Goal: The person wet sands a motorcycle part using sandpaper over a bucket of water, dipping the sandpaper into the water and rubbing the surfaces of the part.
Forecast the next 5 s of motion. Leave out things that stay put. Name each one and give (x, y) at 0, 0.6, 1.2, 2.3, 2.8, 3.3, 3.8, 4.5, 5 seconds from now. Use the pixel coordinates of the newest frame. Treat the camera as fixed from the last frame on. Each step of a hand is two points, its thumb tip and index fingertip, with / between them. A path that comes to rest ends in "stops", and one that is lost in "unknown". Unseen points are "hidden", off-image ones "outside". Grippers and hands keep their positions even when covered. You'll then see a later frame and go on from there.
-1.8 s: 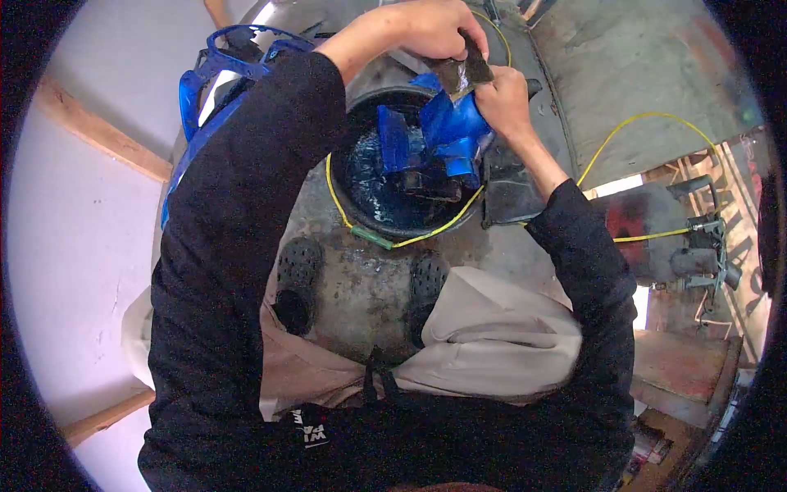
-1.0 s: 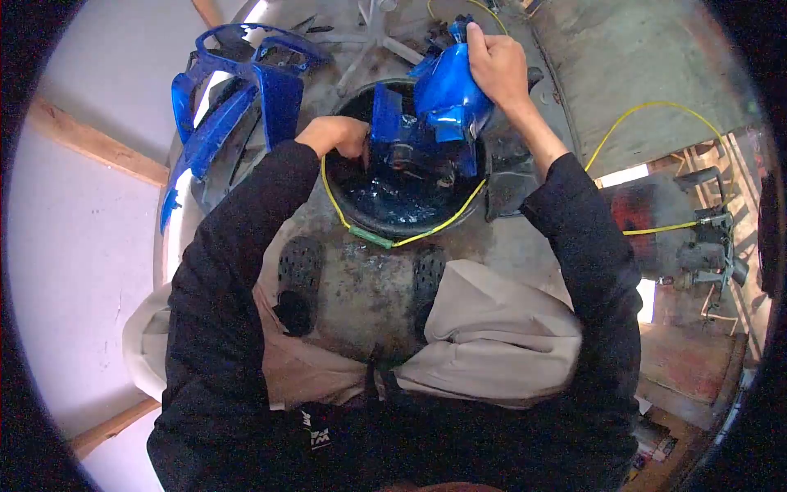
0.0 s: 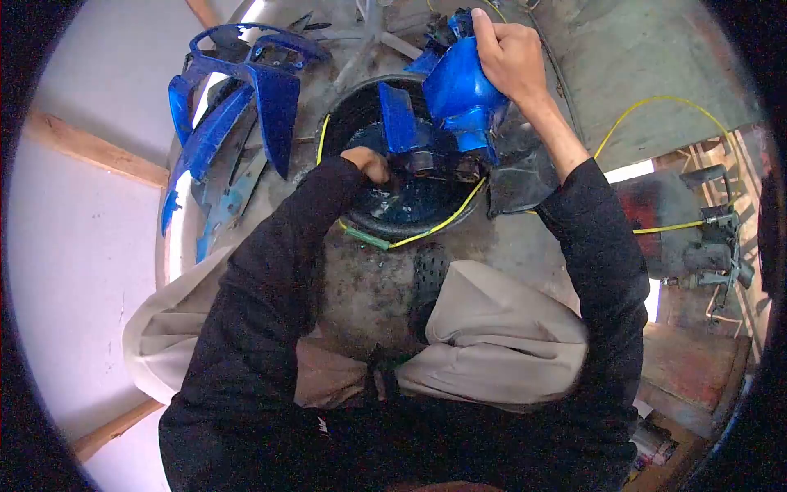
blue plastic motorcycle part: (453, 108) (433, 124) (438, 126) (441, 121) (448, 125) (434, 129) (426, 136) stops
dark folded sandpaper: (382, 183) (365, 80) (472, 30) (422, 121) (438, 100) (423, 135) (402, 115) stops
left hand: (379, 181)/(377, 179) (368, 86)/(383, 92) (473, 3)/(489, 10) (432, 155)/(430, 123) (443, 140)/(440, 102) (432, 167)/(424, 132) (409, 142)/(403, 119) (409, 145)/(407, 121) (399, 133)/(404, 120)
right hand: (473, 14)/(485, 47) (444, 38)/(458, 65) (446, 50)/(458, 62) (452, 47)/(466, 77) (456, 51)/(470, 80) (452, 50)/(467, 76) (441, 58)/(456, 78) stops

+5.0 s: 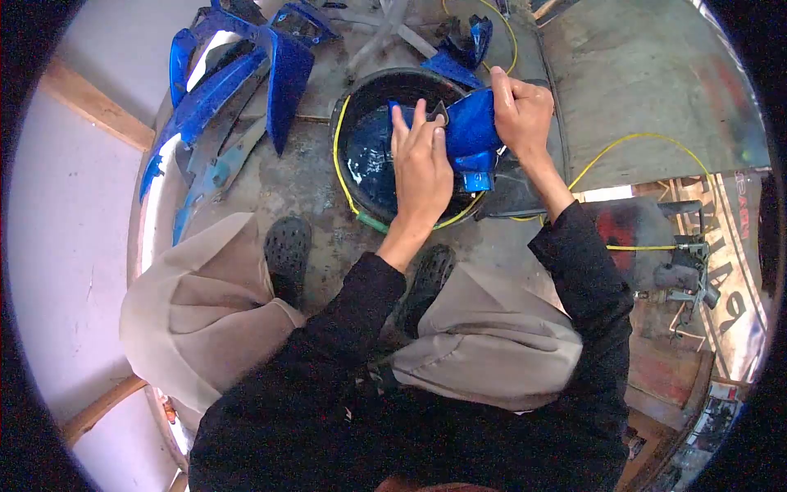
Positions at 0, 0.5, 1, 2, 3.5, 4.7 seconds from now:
blue plastic motorcycle part: (460, 135) (459, 134) (470, 134) (467, 125) (483, 123) (478, 130)
dark folded sandpaper: (439, 113) (434, 115) (457, 111) (439, 124) (468, 117) (460, 121)
left hand: (438, 128)/(440, 116) (433, 122)/(433, 113) (457, 127)/(459, 111) (454, 133)/(449, 118) (479, 115)/(472, 115) (472, 134)/(471, 114)
right hand: (492, 67)/(499, 93) (491, 67)/(496, 93) (495, 69)/(498, 93) (503, 63)/(507, 91) (493, 72)/(495, 99) (510, 66)/(507, 90)

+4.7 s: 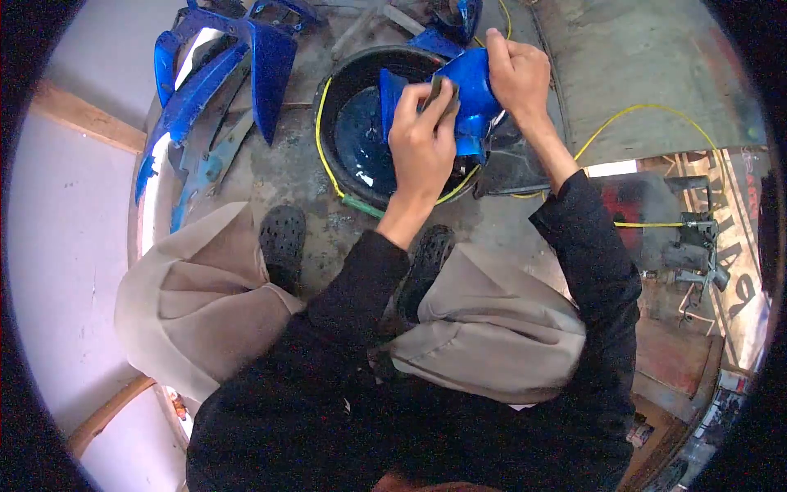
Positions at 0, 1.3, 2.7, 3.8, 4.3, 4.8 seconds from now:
blue plastic motorcycle part: (462, 101) (477, 119) (474, 106) (482, 117) (449, 106) (452, 100)
dark folded sandpaper: (440, 92) (471, 77) (461, 102) (483, 74) (424, 112) (429, 114)
left hand: (454, 105)/(451, 83) (471, 94)/(481, 70) (454, 109)/(470, 88) (481, 88)/(491, 67) (434, 108)/(431, 111) (439, 109)/(435, 113)

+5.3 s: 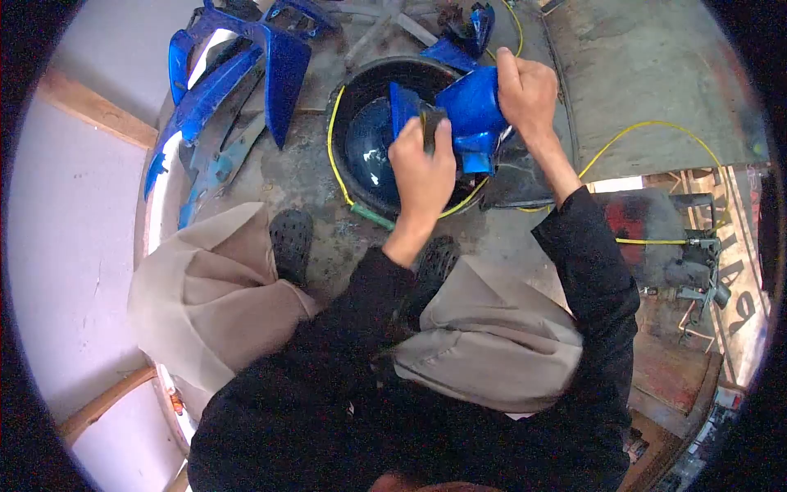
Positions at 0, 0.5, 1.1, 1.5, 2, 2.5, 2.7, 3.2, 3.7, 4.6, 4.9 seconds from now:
blue plastic motorcycle part: (460, 116) (459, 114) (469, 113) (462, 113) (468, 113) (459, 113) (482, 113) (472, 114) (473, 109) (474, 116) (476, 115)
dark folded sandpaper: (430, 127) (426, 97) (447, 111) (428, 108) (437, 99) (423, 113) (459, 84) (448, 99) (450, 122) (444, 127) (453, 109)
left hand: (446, 120)/(442, 118) (439, 97)/(435, 104) (458, 110)/(450, 120) (442, 102)/(438, 103) (451, 99)/(446, 101) (435, 111)/(432, 119) (471, 80)/(466, 91) (460, 93)/(457, 96) (462, 135)/(469, 115) (459, 140)/(464, 118) (464, 124)/(470, 103)

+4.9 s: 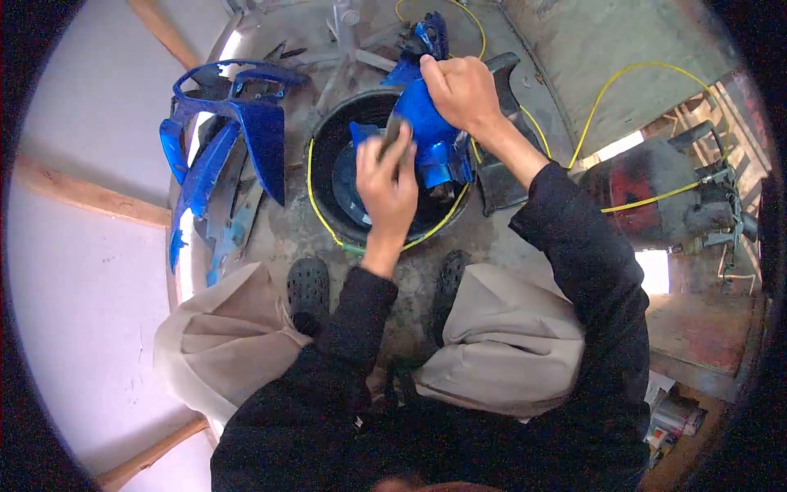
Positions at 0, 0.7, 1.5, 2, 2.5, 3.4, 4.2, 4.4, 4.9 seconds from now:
blue plastic motorcycle part: (421, 133) (430, 139) (433, 128) (445, 134) (414, 138) (402, 136) (402, 144) (401, 152) (398, 152)
dark folded sandpaper: (395, 135) (399, 99) (407, 100) (426, 80) (382, 92) (361, 92) (381, 167) (367, 141) (384, 176)
left hand: (410, 146)/(407, 125) (417, 103)/(413, 85) (422, 107)/(417, 93) (438, 96)/(435, 80) (398, 106)/(394, 86) (377, 107)/(372, 89) (388, 163)/(387, 168) (375, 136)/(377, 145) (390, 170)/(394, 176)
right hand: (422, 59)/(434, 85) (425, 66)/(429, 66) (441, 57)/(448, 65) (435, 58)/(447, 75) (407, 68)/(421, 86) (381, 60)/(402, 83) (420, 69)/(437, 94) (408, 80)/(427, 105) (411, 77)/(432, 105)

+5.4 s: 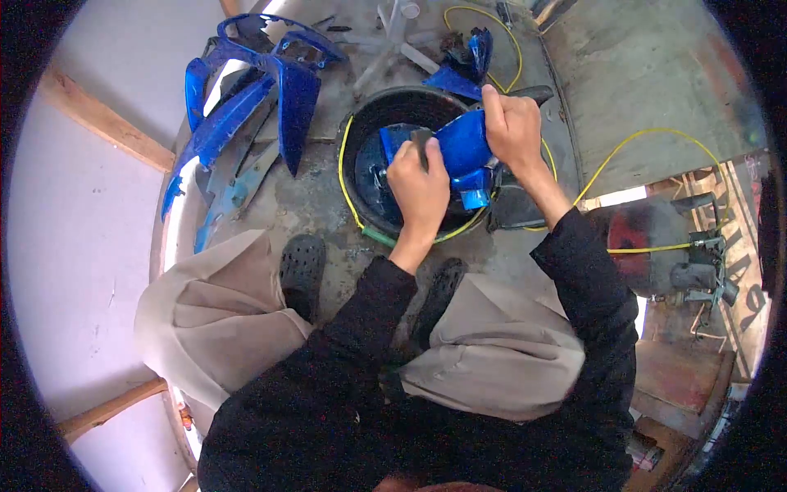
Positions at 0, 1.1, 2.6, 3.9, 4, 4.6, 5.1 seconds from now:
blue plastic motorcycle part: (453, 150) (469, 158) (467, 156) (451, 156) (450, 157) (462, 143) (462, 146)
dark folded sandpaper: (422, 144) (445, 149) (443, 154) (405, 156) (404, 140) (457, 156) (448, 134)
left hand: (433, 141)/(432, 144) (455, 145)/(455, 152) (456, 150)/(454, 146) (413, 163)/(407, 151) (406, 155)/(403, 144) (461, 182)/(454, 151) (454, 162)/(445, 133)

